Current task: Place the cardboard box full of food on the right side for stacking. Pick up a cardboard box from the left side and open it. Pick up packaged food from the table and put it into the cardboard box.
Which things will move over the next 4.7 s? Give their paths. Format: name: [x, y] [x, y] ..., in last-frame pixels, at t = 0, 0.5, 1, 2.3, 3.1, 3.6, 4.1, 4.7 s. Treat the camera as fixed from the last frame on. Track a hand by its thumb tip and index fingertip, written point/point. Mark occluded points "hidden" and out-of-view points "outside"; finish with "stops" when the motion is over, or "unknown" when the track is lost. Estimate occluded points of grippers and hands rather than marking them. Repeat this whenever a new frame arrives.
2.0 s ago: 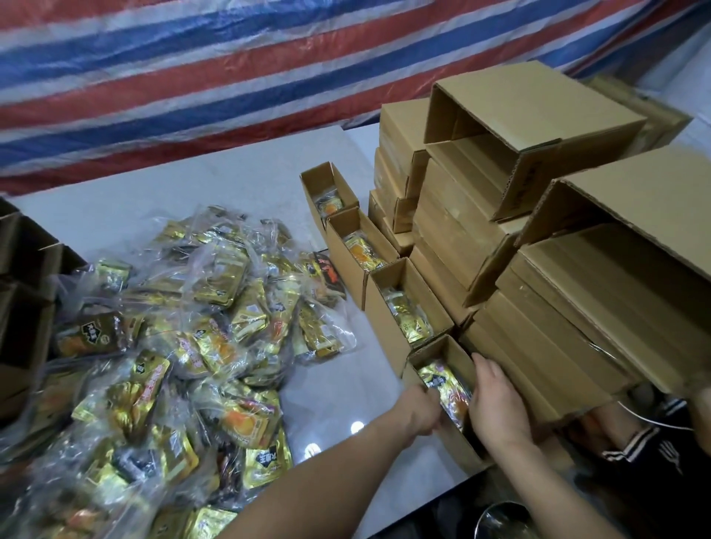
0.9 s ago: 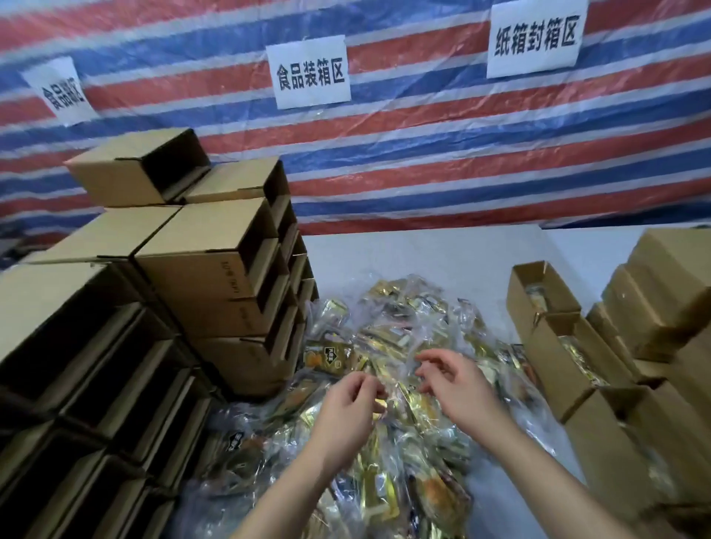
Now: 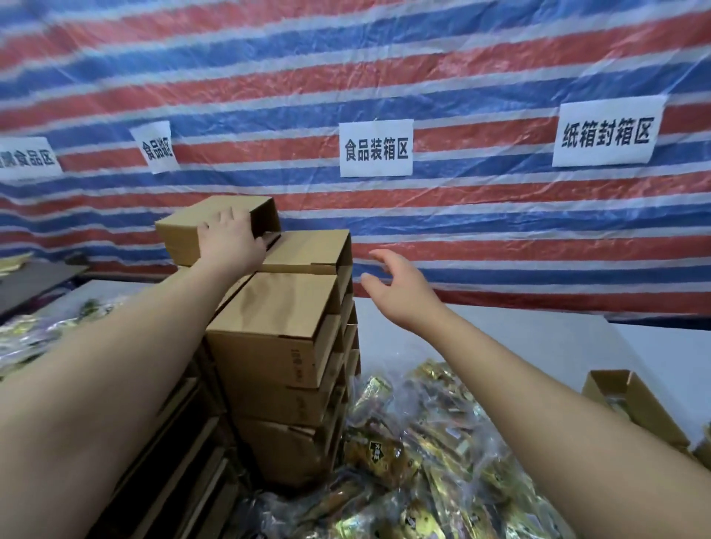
small open cardboard box: [217, 228] [220, 227] [331, 180] outside outside outside outside outside
left hand: [263, 238]/[245, 219] [221, 230]/[220, 226] [273, 128]/[287, 126] outside outside outside outside outside
right hand: [362, 271]/[367, 249] [336, 251]/[339, 233] [397, 151]/[411, 107] outside outside outside/[499, 507] outside outside

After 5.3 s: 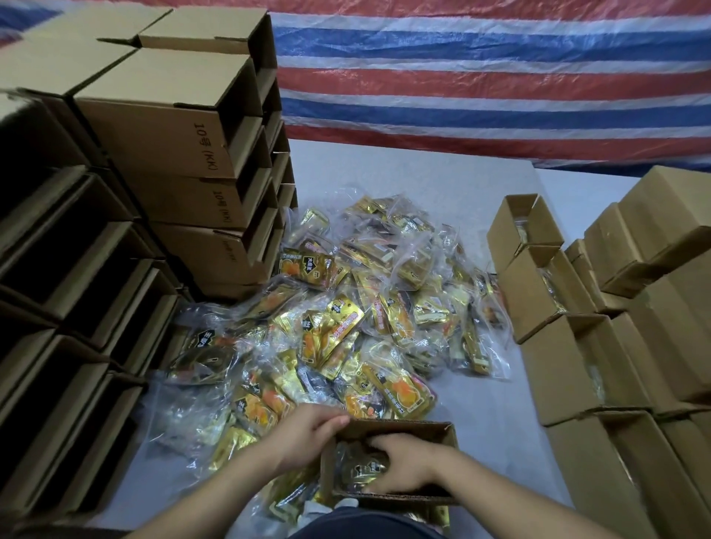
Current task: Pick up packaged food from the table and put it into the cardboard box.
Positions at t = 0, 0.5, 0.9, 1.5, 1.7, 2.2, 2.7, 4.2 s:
small open cardboard box: [389, 461] [392, 463] [392, 462] [400, 436] [400, 436] [400, 436] [400, 436] [396, 465]
clear bag of gold snack packets: [369, 467] [372, 466] [372, 465] [393, 450] [393, 450] [393, 450] hidden hidden
clear bag of gold snack packets: [328, 330] [328, 330] [328, 330] [334, 329] [335, 328] [350, 306] [412, 250] [363, 462]
left hand: [348, 416]/[355, 427] [351, 415]/[356, 428] [353, 414]/[360, 425] [338, 324]/[300, 302] [342, 334]/[298, 316] [354, 299]/[334, 295] [404, 208]/[390, 217] [350, 419]/[360, 431]
right hand: [365, 487]/[362, 448] [361, 462]/[379, 484] [368, 461]/[385, 462] [422, 304]/[418, 309] [418, 311]/[413, 315] [400, 297]/[398, 305] [413, 221]/[382, 234] [360, 484]/[379, 451]

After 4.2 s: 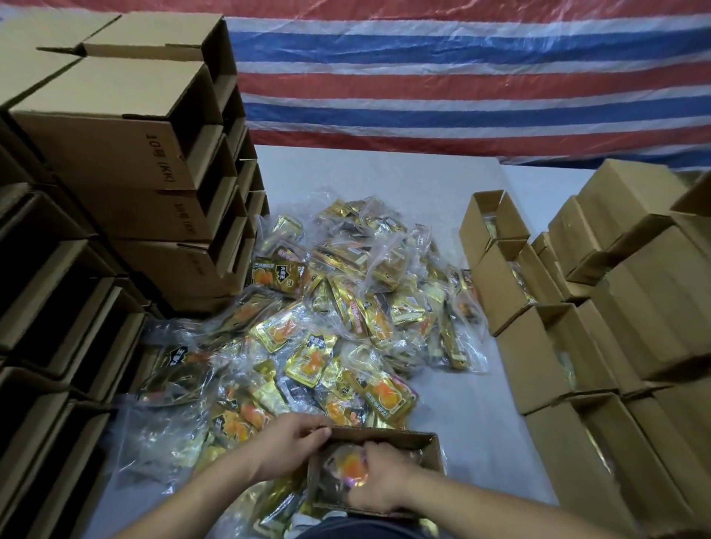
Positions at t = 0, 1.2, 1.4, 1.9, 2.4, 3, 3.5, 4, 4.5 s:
small open cardboard box: [375, 470] [374, 472] [373, 467] [375, 464] [379, 461] [489, 279] [472, 207] [459, 206] [458, 212]
clear bag of gold snack packets: [347, 469] [345, 466] [347, 461] [350, 466] [371, 469] [496, 278] [471, 211] [458, 207] [458, 213]
left hand: [330, 427]/[341, 438] [327, 427]/[334, 434] [326, 422]/[336, 427] [329, 423]/[340, 427] [342, 423]/[342, 426] [420, 276]/[413, 267] [453, 294]/[443, 275] [420, 285]/[428, 263] [427, 289]/[435, 263]
right hand: [343, 492]/[362, 457] [329, 481]/[339, 485] [331, 475]/[340, 488] [358, 455]/[365, 470] [403, 427]/[398, 432] [536, 282]/[538, 280] [502, 216]/[498, 213] [480, 216]/[486, 206] [477, 223]/[487, 208]

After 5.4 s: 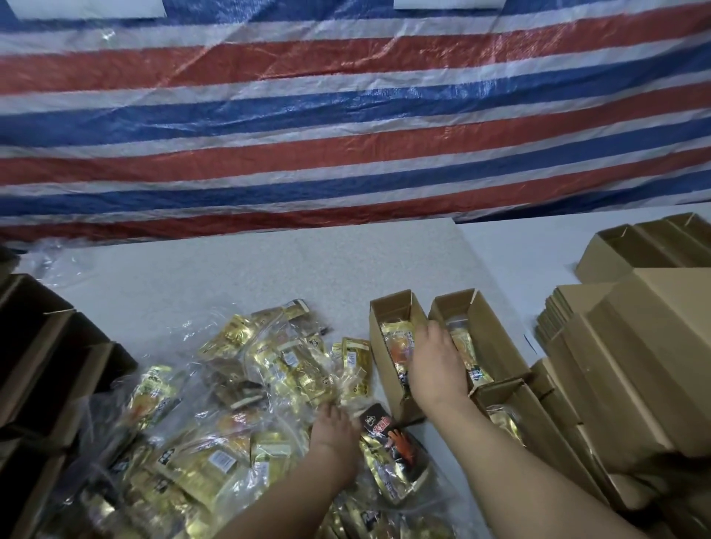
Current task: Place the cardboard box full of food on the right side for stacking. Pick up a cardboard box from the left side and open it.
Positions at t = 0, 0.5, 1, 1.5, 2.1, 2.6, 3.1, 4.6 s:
small open cardboard box: [400, 353] [418, 356] [413, 412] stops
clear bag of gold snack packets: [399, 350] [415, 355] [412, 374] stops
left hand: [359, 457]/[355, 404] [353, 501]/[355, 440] outside outside unknown
right hand: [417, 348]/[419, 321] [393, 379]/[403, 364] [370, 495]/[374, 501] outside outside unknown

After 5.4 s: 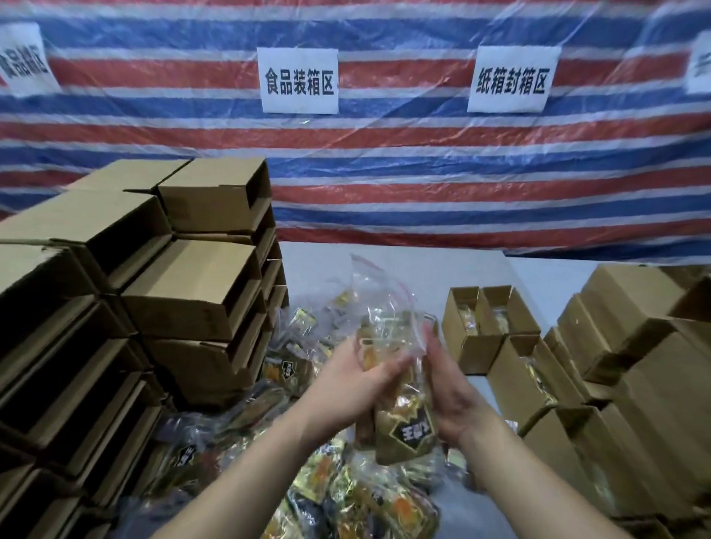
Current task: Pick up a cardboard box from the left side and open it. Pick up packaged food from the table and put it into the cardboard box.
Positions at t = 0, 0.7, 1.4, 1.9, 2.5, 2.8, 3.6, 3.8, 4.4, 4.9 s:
clear bag of gold snack packets: [394, 383] [416, 482] outside outside outside outside stops
clear bag of gold snack packets: [400, 502] [400, 502] [400, 502] [400, 502] [400, 502] [400, 502] [400, 494] [411, 513] [405, 392] [415, 371]
left hand: [421, 350]/[408, 355] outside/[350, 507] [348, 538]/outside [348, 535]/outside [347, 536]/outside [348, 538]/outside [387, 495]/[419, 460] [384, 521]/[430, 488] [420, 399]/[405, 363] [413, 347]/[406, 314]
right hand: [407, 320]/[361, 334] [411, 476]/[398, 476] outside outside outside outside [414, 495]/[414, 520] [443, 499]/[456, 532] [464, 373]/[441, 374] [410, 342]/[388, 335]

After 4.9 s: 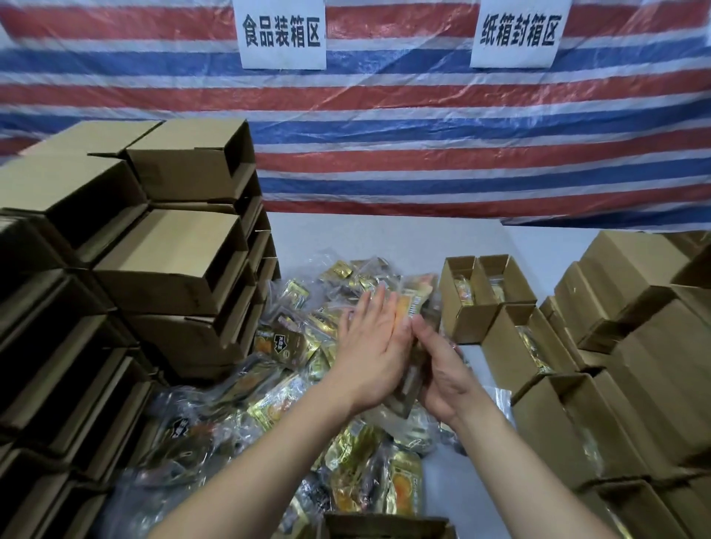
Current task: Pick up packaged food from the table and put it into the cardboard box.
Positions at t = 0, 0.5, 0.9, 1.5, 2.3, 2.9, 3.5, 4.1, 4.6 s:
small open cardboard box: [387, 528] [387, 528] outside outside outside outside [509, 364] [502, 351] [486, 354]
clear bag of gold snack packets: [408, 345] [432, 398] [360, 535] outside outside outside [507, 372] [500, 361] [481, 361]
left hand: [406, 319]/[399, 285] [336, 476]/[342, 451] [330, 509]/[349, 515] [335, 505]/[341, 527] [335, 505]/[344, 524] [342, 492]/[353, 508] [449, 387]/[444, 355] [466, 412]/[458, 375] [450, 413]/[443, 375]
right hand: [402, 315]/[380, 307] [434, 410]/[403, 382] outside/[334, 525] outside/[357, 538] outside [402, 505]/[409, 506] [546, 355]/[554, 363] [544, 358]/[544, 351] [516, 366]/[519, 348]

